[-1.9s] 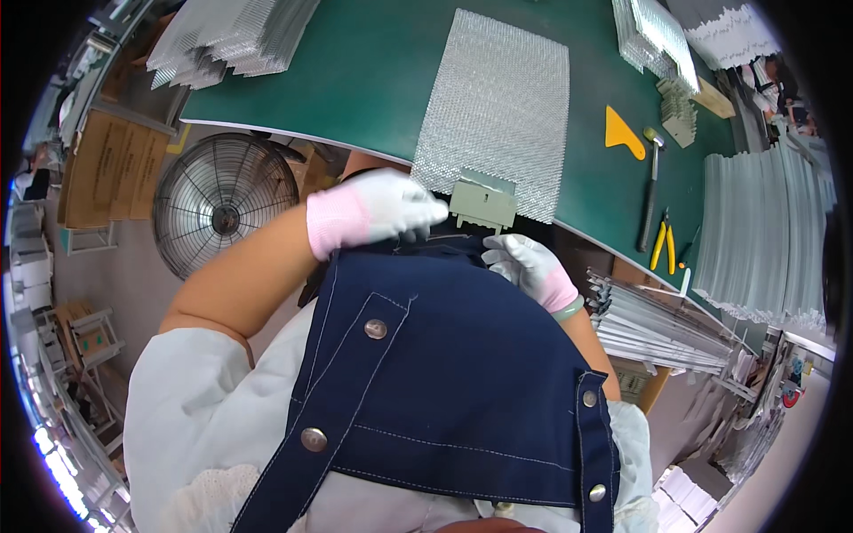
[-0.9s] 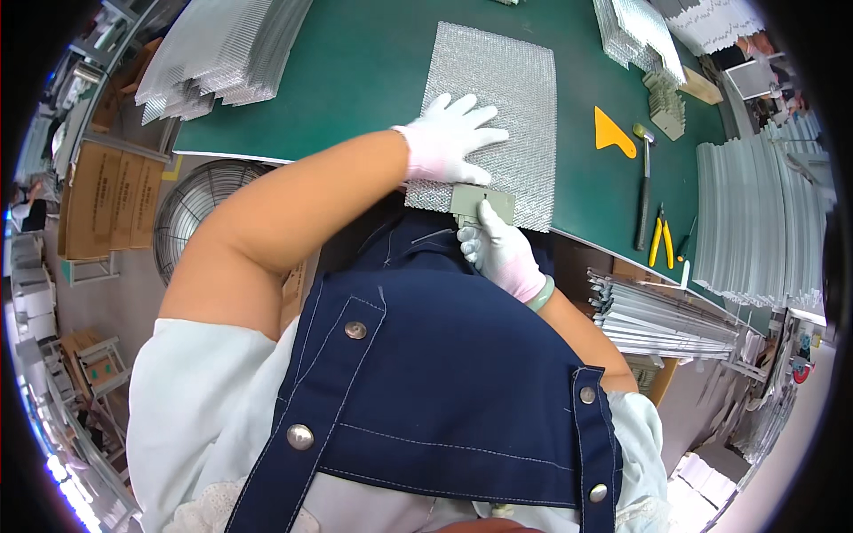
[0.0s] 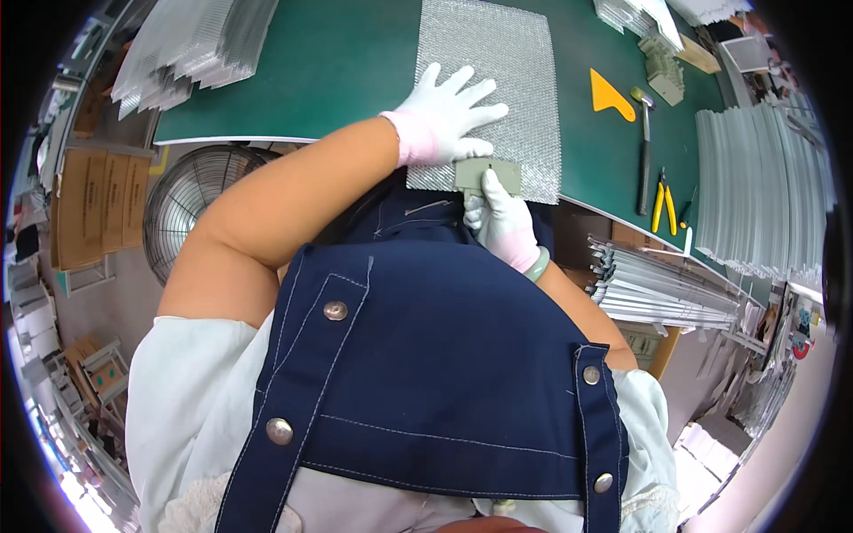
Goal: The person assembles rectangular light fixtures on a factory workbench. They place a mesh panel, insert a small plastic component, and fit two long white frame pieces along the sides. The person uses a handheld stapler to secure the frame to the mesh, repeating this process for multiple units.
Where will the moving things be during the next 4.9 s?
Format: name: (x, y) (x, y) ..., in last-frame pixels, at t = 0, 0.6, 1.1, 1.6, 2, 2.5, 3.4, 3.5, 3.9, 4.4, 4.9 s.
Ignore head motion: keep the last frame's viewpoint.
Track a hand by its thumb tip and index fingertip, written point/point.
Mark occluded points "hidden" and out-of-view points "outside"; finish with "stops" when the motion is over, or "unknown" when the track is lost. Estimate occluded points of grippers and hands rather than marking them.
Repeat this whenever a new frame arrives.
silver mesh panel: (489, 96) (504, 69) (497, 74) stops
gray-green plastic latch: (488, 176) (497, 142) stops
long white metal frame strip: hidden hidden (636, 307) (660, 247) (645, 259) (540, 191) (581, 112) (580, 119) (562, 148) (559, 156) (558, 142)
left hand: (479, 150)/(499, 106) (464, 160)/(500, 124) (463, 152)/(495, 116) (551, 252)/(570, 204) (627, 290)/(640, 237) (213, 16)/outside (422, 105)/(414, 97) (405, 125)/(387, 122) (417, 171)/(401, 185) (389, 167)/(396, 176) (395, 169)/(400, 178)
right hand: (486, 173)/(467, 183) (685, 246)/(687, 253) (617, 303)/(605, 310) (666, 243)/(649, 241) (674, 264)/(645, 244) (714, 260)/(699, 235) (566, 119)/(570, 122) (563, 131)/(572, 134) (533, 197)/(566, 166) (533, 210)/(527, 209) (535, 193)/(529, 197)

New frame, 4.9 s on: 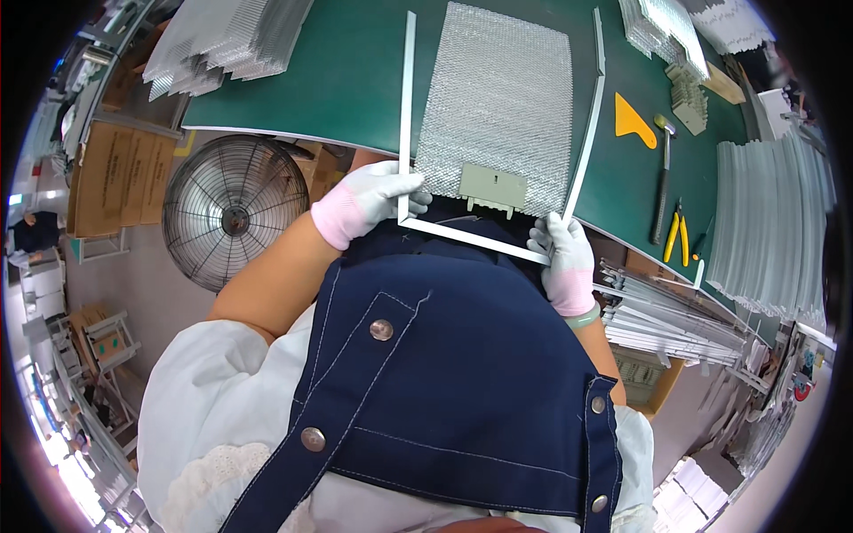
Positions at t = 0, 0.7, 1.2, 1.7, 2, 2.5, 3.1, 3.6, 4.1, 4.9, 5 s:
silver mesh panel: (500, 104) (494, 115) (506, 120) (510, 123) (512, 122) (517, 122) (516, 124) stops
gray-green plastic latch: (493, 187) (489, 197) (488, 202) (503, 202) (508, 203) (515, 207) (512, 203) (513, 204) (515, 203) (523, 207) (523, 207)
long white metal frame strip: (581, 167) (578, 179) (576, 182) (578, 189) (579, 189) (583, 187) (586, 183) (589, 191) stops
left hand: (419, 176)/(422, 186) (416, 199)/(427, 198) (424, 183)/(436, 171) (422, 185)/(434, 173) (427, 185)/(440, 174) (431, 189)/(442, 176) (433, 183)/(442, 170) (432, 182)/(442, 170) (433, 181)/(444, 167) (441, 190)/(452, 174) (442, 190)/(453, 174)
right hand: (554, 215)/(547, 218) (549, 227)/(544, 227) (540, 237)/(534, 225) (542, 230)/(541, 225) (550, 229)/(548, 225) (550, 225)/(549, 209) (573, 212)/(552, 202) (560, 235)/(555, 238) (556, 239)/(547, 243) (567, 234)/(560, 234) (565, 233)/(558, 235)

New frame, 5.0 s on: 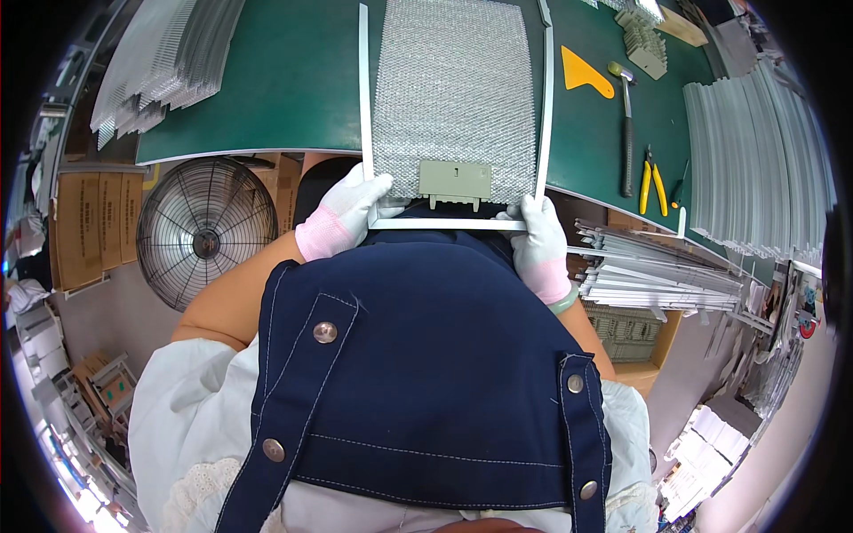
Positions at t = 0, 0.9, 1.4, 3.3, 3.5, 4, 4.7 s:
silver mesh panel: (456, 96) (443, 103) (439, 103) (446, 107) (441, 106) (460, 53) (432, 23)
gray-green plastic latch: (454, 180) (446, 176) (439, 178) (443, 201) (436, 202) (430, 203) (413, 223)
long white metal frame strip: (544, 157) (529, 138) (524, 144) (536, 146) (537, 144) (577, 123) (605, 94)
left hand: (389, 177)/(401, 159) (387, 158)/(394, 150) (385, 158)/(399, 148) (379, 163)/(396, 165) (379, 114)/(388, 120) (380, 0)/(389, 7) outside
right hand: (527, 200)/(521, 202) (524, 177)/(509, 180) (509, 182)/(505, 188) (521, 183)/(504, 174) (515, 183)/(494, 170) (523, 189)/(515, 166) (520, 204)/(513, 166)

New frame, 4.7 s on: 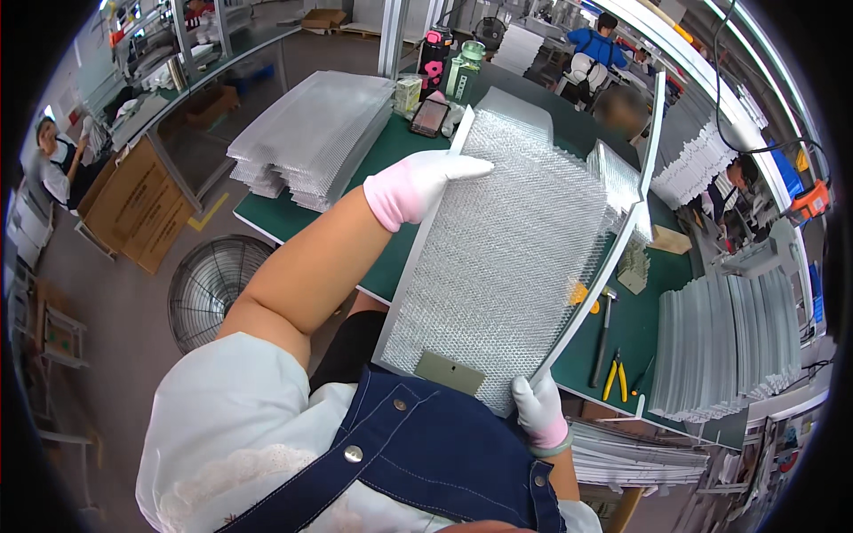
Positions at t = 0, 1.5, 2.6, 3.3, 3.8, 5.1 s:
silver mesh panel: (500, 256) (492, 370) (475, 365) (468, 356) (463, 362) (456, 362)
gray-green plastic latch: (449, 373) (571, 430) (569, 415) (568, 419) (561, 423) hidden
long white metal frame strip: (581, 314) (593, 350) (554, 317) (537, 308) (509, 292) (495, 293)
left hand: (487, 164)/(498, 174) (572, 366)/(571, 343) (522, 317)/(505, 293) (483, 292)/(474, 274) (488, 303)/(471, 286) (452, 286)/(438, 267)
right hand: (515, 379)/(515, 356) (585, 363)/(600, 364) (559, 331)/(577, 339) (546, 333)/(550, 330) (508, 305)/(526, 310) (502, 305)/(516, 314)

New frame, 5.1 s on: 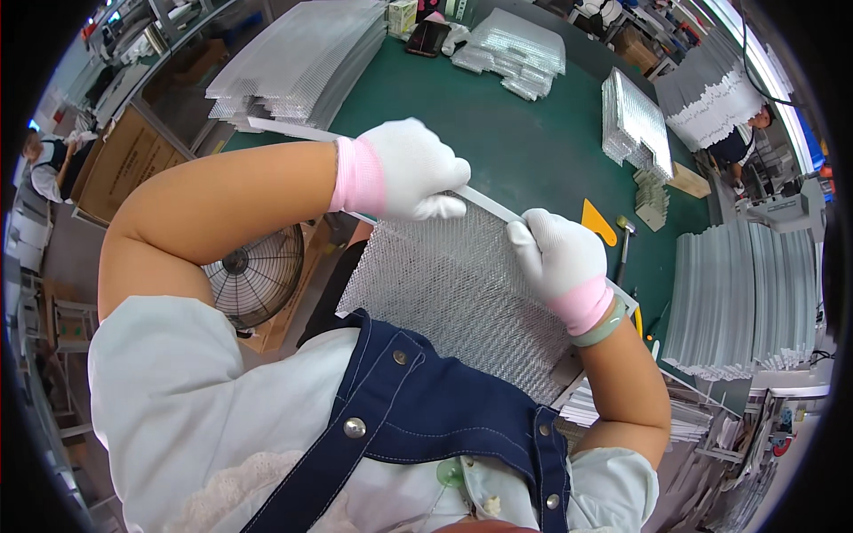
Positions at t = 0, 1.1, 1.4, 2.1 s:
silver mesh panel: (460, 293) (478, 289) (471, 287) (518, 229)
long white metal frame strip: (504, 213) (563, 245) (552, 237) (603, 197)
left hand: (453, 205)/(438, 184) (457, 192)/(432, 184) (460, 196)/(429, 194) (458, 261)/(466, 265)
right hand: (512, 227)/(529, 238) (585, 260)/(583, 262) (571, 239)/(571, 256) (606, 212)/(602, 224)

